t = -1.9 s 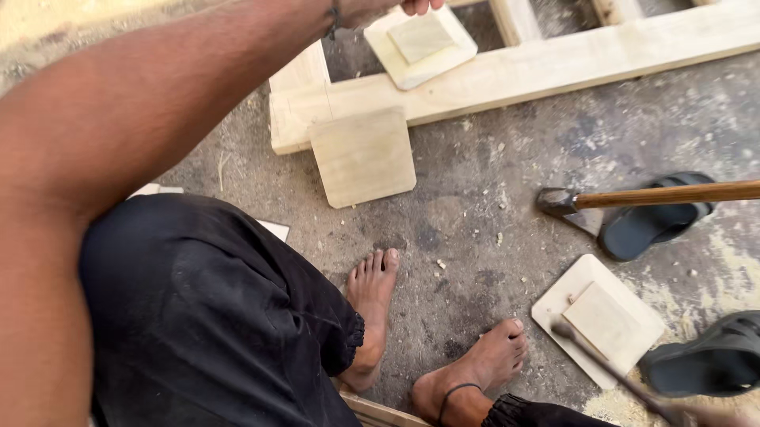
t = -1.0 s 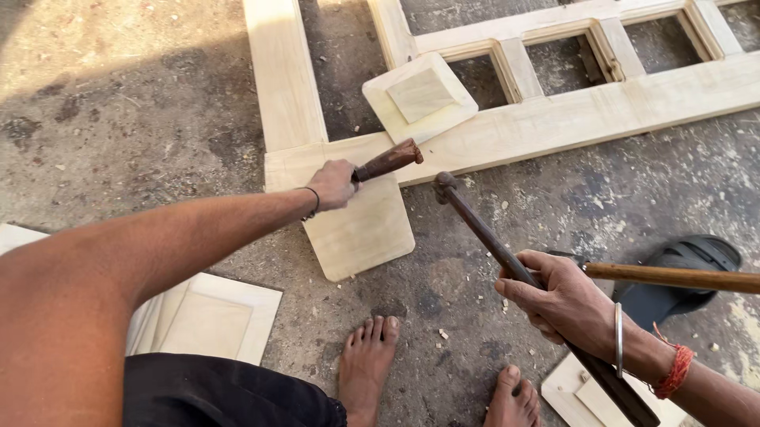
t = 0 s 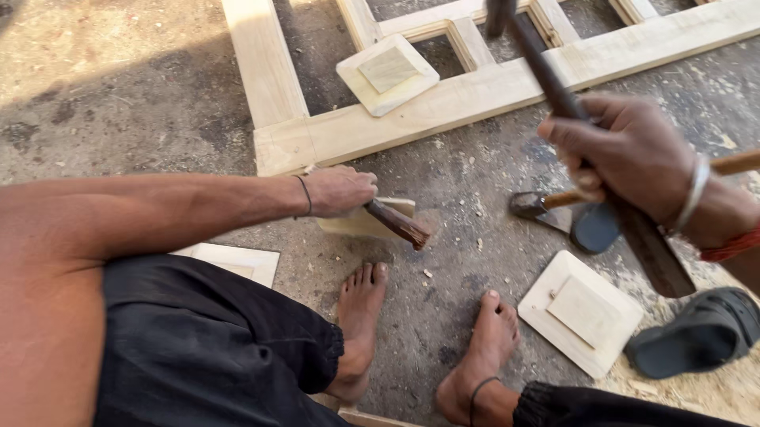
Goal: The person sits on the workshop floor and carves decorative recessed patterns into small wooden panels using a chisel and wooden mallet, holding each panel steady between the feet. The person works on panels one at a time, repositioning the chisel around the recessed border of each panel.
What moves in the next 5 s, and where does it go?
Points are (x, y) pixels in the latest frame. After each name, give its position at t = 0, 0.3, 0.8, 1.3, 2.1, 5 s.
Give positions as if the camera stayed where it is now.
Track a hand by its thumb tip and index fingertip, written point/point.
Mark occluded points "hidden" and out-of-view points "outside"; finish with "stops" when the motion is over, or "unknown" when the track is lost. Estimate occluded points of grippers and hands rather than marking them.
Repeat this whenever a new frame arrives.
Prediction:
ball-peen hammer with dark wooden handle: (582, 130) (677, 145) (635, 156) (588, 195) (601, 197) hidden
wooden-handled chisel: (370, 205) (408, 184) (427, 194) (433, 192) (429, 187) (440, 139)
small square wooden panel: (366, 221) (396, 195) (414, 213) (414, 215) (411, 212) (409, 209)
left hand: (362, 199)/(354, 199) (403, 182)/(389, 180) (423, 186)/(420, 187) (419, 196)/(415, 189) (421, 194)/(415, 188) (463, 114)/(457, 118)
right hand: (547, 135)/(551, 150) (633, 139)/(631, 165) (603, 152)/(600, 172) (573, 199)/(567, 208) (577, 200)/(573, 205) unknown

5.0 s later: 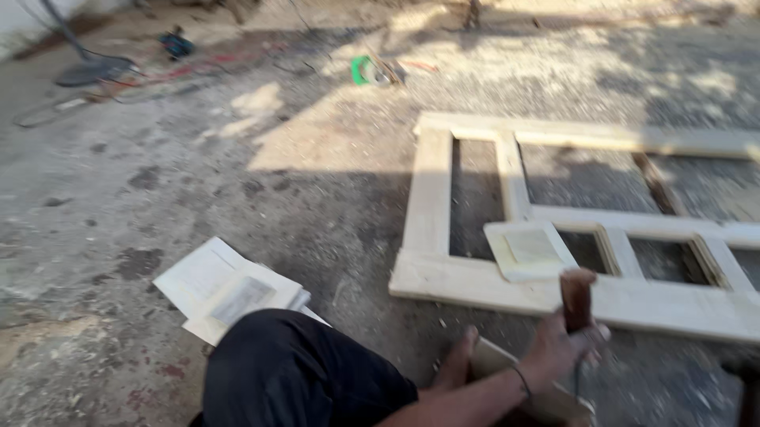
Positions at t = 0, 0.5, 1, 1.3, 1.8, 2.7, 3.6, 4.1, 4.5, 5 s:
ball-peen hammer with dark wooden handle: hidden outside outside outside outside (713, 377) outside outside outside outside
wooden-handled chisel: (578, 332) (580, 346) (588, 352) (590, 346) (588, 349) (587, 352) (603, 358) (608, 359) (608, 360) (612, 364)
left hand: (611, 320)/(602, 320) (608, 342)/(595, 343) (620, 345)/(617, 344) (624, 342)/(613, 332) (626, 337)/(612, 348) (624, 340)/(614, 352) (646, 351)/(628, 365) (652, 356)/(630, 368) (654, 358)/(630, 370) (657, 365)/(632, 373)

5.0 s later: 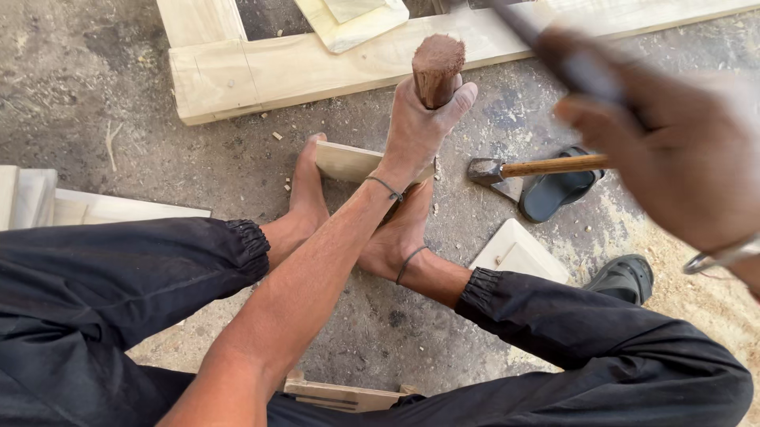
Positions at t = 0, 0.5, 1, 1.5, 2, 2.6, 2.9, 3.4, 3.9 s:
ball-peen hammer with dark wooden handle: (594, 77) (691, 77) (586, 152) (631, 139) (696, 140) (650, 167) (630, 172) (622, 159) (603, 107)
wooden-handled chisel: (436, 109) (450, 115) (459, 117) (462, 123) (463, 129) (459, 109) (463, 103) (452, 95) (447, 96)
left hand: (474, 93)/(453, 112) (494, 100)/(480, 107) (500, 108)/(483, 110) (503, 117)/(492, 107) (507, 124)/(495, 110) (502, 105)/(488, 103) (503, 95)/(490, 86) (496, 88)/(481, 79) (489, 84)/(478, 81)
right hand: (587, 117)/(589, 80) (618, 95)/(621, 96) (605, 164)/(604, 143) (599, 176)/(608, 128) (654, 163)/(690, 82) (626, 181)/(676, 96) (611, 181)/(654, 104) (607, 168)/(642, 88) (574, 130)/(587, 86)

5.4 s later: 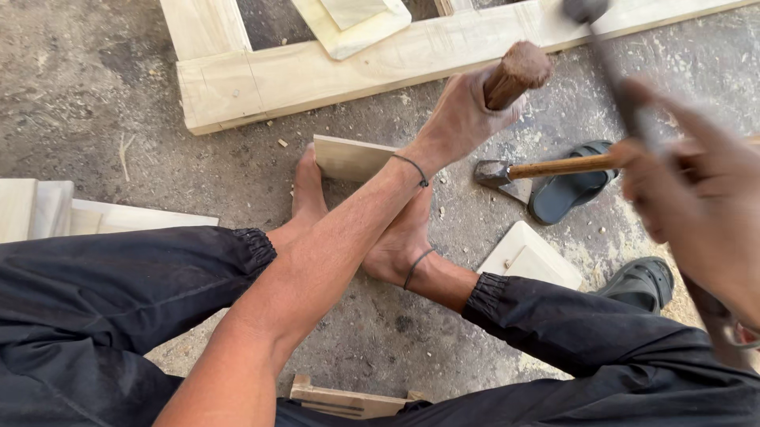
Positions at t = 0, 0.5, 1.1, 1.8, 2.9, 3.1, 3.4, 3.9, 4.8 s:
ball-peen hammer with dark wooden handle: (655, 172) (675, 179) (667, 169) (656, 216) (509, 184) (514, 182) (537, 165) (533, 172) (530, 163)
wooden-handled chisel: (489, 107) (490, 109) (495, 103) (463, 37) (407, 95) (397, 89) (394, 86) (389, 81) (387, 78)
left hand: (523, 110)/(521, 84) (526, 113)/(523, 83) (527, 107)/(531, 78) (520, 2)/(487, 11) (444, 116)/(446, 99) (437, 110)/(443, 88) (435, 100)/(439, 78) (435, 95)/(432, 69) (431, 89)/(423, 70)
right hand: (673, 151)/(650, 195) (656, 179)/(706, 109) (653, 164)/(708, 89) (659, 190)/(635, 210) (497, 169)/(524, 122) (508, 172)/(532, 122) (531, 154)/(514, 194) (535, 163)/(516, 208) (520, 159)/(511, 193)

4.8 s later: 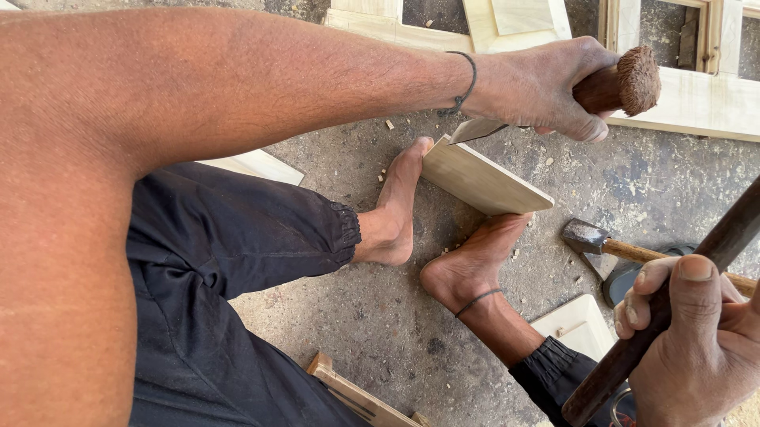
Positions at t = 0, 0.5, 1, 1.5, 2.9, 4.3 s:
ball-peen hammer with dark wooden handle: (701, 267) (691, 258) (641, 236) (683, 264) (636, 197) (739, 183)
wooden-handled chisel: (552, 107) (541, 95) (539, 104) (529, 99) (508, 83) (529, 83)
left hand: (599, 138)/(596, 113) (589, 128)/(578, 109) (587, 134)/(581, 121) (577, 126)/(570, 111) (558, 115)/(545, 95) (583, 116)/(566, 95)
right hand: (695, 259)/(655, 285) (729, 239)/(687, 252) (649, 243)/(676, 218) (731, 244)/(685, 273) (703, 206)/(681, 225) (721, 177)/outside

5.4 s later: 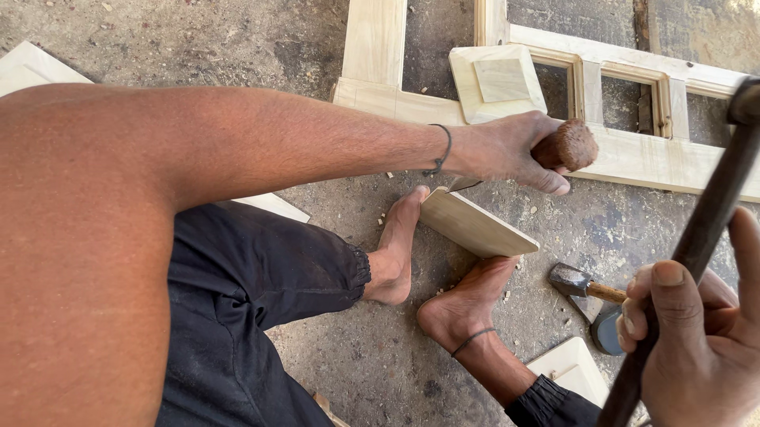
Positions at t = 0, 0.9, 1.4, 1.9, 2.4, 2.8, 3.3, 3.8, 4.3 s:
ball-peen hammer with dark wooden handle: (686, 267) (629, 280) (634, 265) (700, 269) (651, 264) (605, 245) (623, 225) (677, 149) (642, 205)
wooden-handled chisel: (522, 163) (530, 171) (507, 155) (500, 148) (500, 151) (494, 150) (481, 141) (464, 134) (459, 133)
left hand: (564, 198)/(552, 175) (565, 202)/(572, 184) (555, 184)/(552, 163) (546, 174)/(533, 156) (545, 170)/(540, 151) (536, 168)/(520, 152) (526, 156)/(521, 131) (497, 136)/(490, 122) (488, 133)/(484, 122)
right hand: (667, 272)/(735, 217) (611, 280)/(631, 253) (630, 262)/(647, 221) (697, 244)/(660, 270) (623, 255)/(633, 229) (607, 239)/(616, 213) (609, 226)/(626, 174) (645, 163)/(636, 152) (622, 204)/(669, 125)

